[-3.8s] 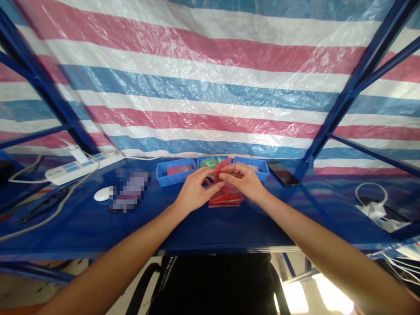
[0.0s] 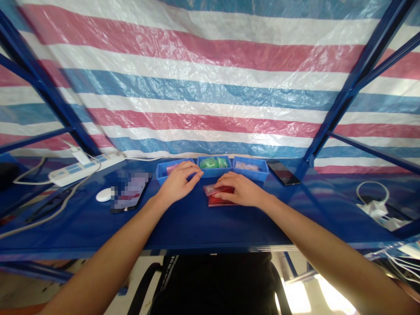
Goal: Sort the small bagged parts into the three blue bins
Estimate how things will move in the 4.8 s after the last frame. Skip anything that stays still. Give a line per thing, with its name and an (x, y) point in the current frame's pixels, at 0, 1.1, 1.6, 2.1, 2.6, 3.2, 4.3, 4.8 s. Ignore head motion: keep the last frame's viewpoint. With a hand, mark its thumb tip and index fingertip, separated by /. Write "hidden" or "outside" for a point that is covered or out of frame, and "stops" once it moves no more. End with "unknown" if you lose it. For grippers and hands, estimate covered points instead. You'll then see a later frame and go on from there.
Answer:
pink zip bag of small parts: (217, 190) (221, 183) (216, 176) (217, 175) (220, 170) (218, 169) (215, 173) (205, 166)
left hand: (202, 174)/(204, 176) (214, 183)/(219, 179) (209, 173)/(212, 175) (214, 180)/(212, 167) (214, 177)/(210, 167) (215, 178)/(216, 178) (212, 173)/(210, 160) (203, 170)/(203, 164)
right hand: (218, 198)/(212, 191) (221, 181)/(220, 179) (221, 179)/(223, 179) (224, 174)/(226, 166) (225, 171)/(229, 167) (222, 176)/(219, 172) (221, 179)/(222, 174) (223, 171)/(224, 166)

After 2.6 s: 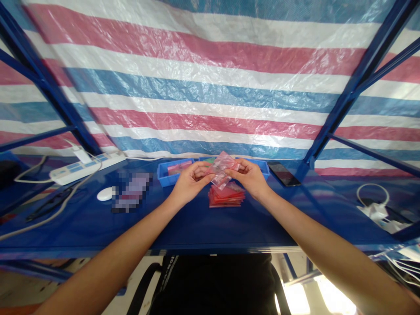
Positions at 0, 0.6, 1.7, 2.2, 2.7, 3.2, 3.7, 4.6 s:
pink zip bag of small parts: (222, 170) (220, 170) (217, 173) (207, 165) (183, 164) stops
left hand: (215, 177)/(211, 168) (217, 178)/(218, 178) (213, 173)/(211, 160) (204, 170)/(204, 165) (182, 166)/(182, 165) (181, 164)/(179, 167) (193, 173)/(191, 168) (194, 179)/(190, 169)
right hand: (227, 172)/(230, 167) (224, 176)/(221, 172) (222, 180)/(223, 174) (225, 171)/(226, 166) (224, 173)/(224, 171) (223, 174)/(223, 172) (220, 204)/(217, 192) (221, 186)/(220, 194)

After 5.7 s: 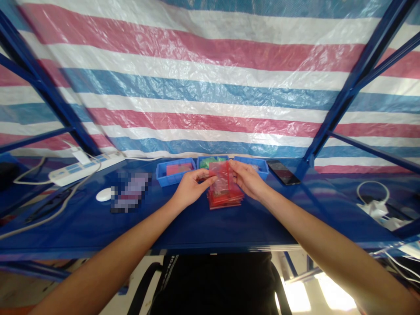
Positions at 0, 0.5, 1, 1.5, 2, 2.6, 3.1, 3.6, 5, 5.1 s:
pink zip bag of small parts: (221, 177) (219, 177) (219, 172) (218, 174) (198, 156) (179, 164) stops
left hand: (218, 179)/(216, 178) (212, 173)/(211, 172) (216, 178)/(217, 176) (215, 177)/(213, 162) (193, 160)/(183, 153) (172, 164)/(171, 157) (177, 161)/(169, 152) (177, 166)/(174, 162) (218, 189)/(221, 185) (219, 191)/(222, 185)
right hand: (229, 164)/(224, 168) (224, 174)/(225, 173) (225, 170)/(220, 171) (225, 172)/(225, 164) (229, 165)/(229, 163) (228, 165)/(227, 166) (227, 166)/(226, 166) (226, 167)/(225, 168) (221, 193)/(217, 194) (221, 190)/(217, 192)

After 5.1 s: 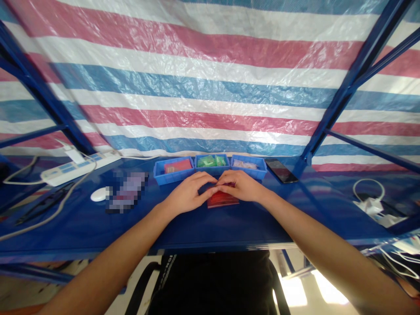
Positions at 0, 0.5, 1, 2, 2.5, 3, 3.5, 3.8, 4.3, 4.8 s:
pink zip bag of small parts: (222, 191) (221, 177) (219, 170) (217, 171) (211, 172) (213, 172) (210, 173) (214, 177) (212, 172) (211, 169)
left hand: (217, 190)/(220, 184) (213, 179)/(215, 177) (214, 179)/(211, 166) (219, 184)/(219, 172) (210, 171)/(209, 171) (209, 170)/(209, 170) (207, 169)/(207, 169) (212, 174)/(211, 166) (209, 172)/(201, 158) (208, 172)/(207, 168)
right hand: (219, 189)/(214, 191) (217, 182)/(216, 177) (222, 172)/(225, 165) (220, 174)/(224, 167) (222, 171)/(225, 162) (221, 172)/(225, 164) (220, 174)/(224, 161) (220, 175)/(222, 162) (219, 177)/(221, 167) (222, 170)/(224, 161)

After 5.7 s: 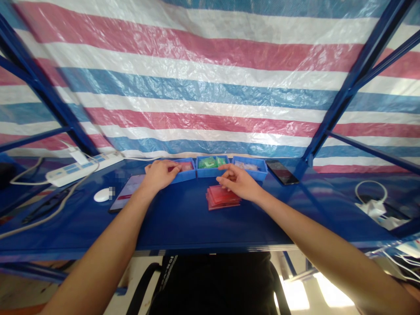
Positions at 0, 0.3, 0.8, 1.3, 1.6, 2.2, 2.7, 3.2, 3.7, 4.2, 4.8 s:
pink zip bag of small parts: (222, 193) (221, 195) (223, 186) (221, 187) (221, 184) (218, 179) (216, 174) (217, 172) (209, 168) (221, 180) (218, 176)
left hand: (181, 166)/(180, 166) (178, 161)/(176, 156) (220, 191)/(223, 180) (214, 182)/(217, 179) (213, 186)/(217, 177) (209, 175)/(210, 172) (210, 172)/(210, 174) (214, 179)/(213, 174) (204, 169)/(202, 164) (213, 178)/(210, 164) (213, 178)/(210, 172)
right hand: (217, 180)/(217, 172) (216, 201)/(217, 195) (222, 174)/(223, 182) (220, 176)/(223, 183) (222, 172)/(222, 179) (218, 184)/(218, 174) (221, 177)/(222, 158) (217, 187)/(214, 165) (225, 171)/(223, 158) (221, 177)/(221, 167) (221, 175)/(224, 169)

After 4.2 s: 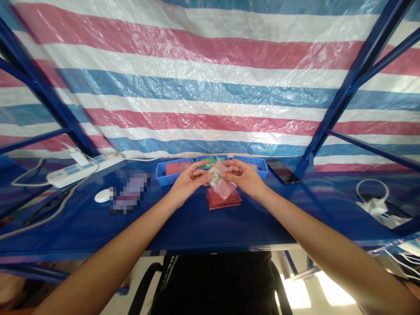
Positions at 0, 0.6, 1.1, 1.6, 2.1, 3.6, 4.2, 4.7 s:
pink zip bag of small parts: (221, 179) (218, 176) (214, 169) (213, 174) (210, 170) (215, 169) (213, 171) (209, 169)
left hand: (213, 178)/(210, 164) (213, 178)/(211, 172) (210, 176)/(208, 172) (204, 173)/(206, 173) (210, 180)/(213, 170) (208, 172)/(198, 165) (210, 176)/(205, 167) (207, 173)/(202, 162)
right hand: (221, 177)/(222, 166) (222, 175)/(224, 169) (224, 174)/(224, 170) (227, 172)/(223, 172) (224, 167)/(221, 164) (229, 166)/(220, 168) (222, 173)/(222, 168) (221, 174)/(220, 166)

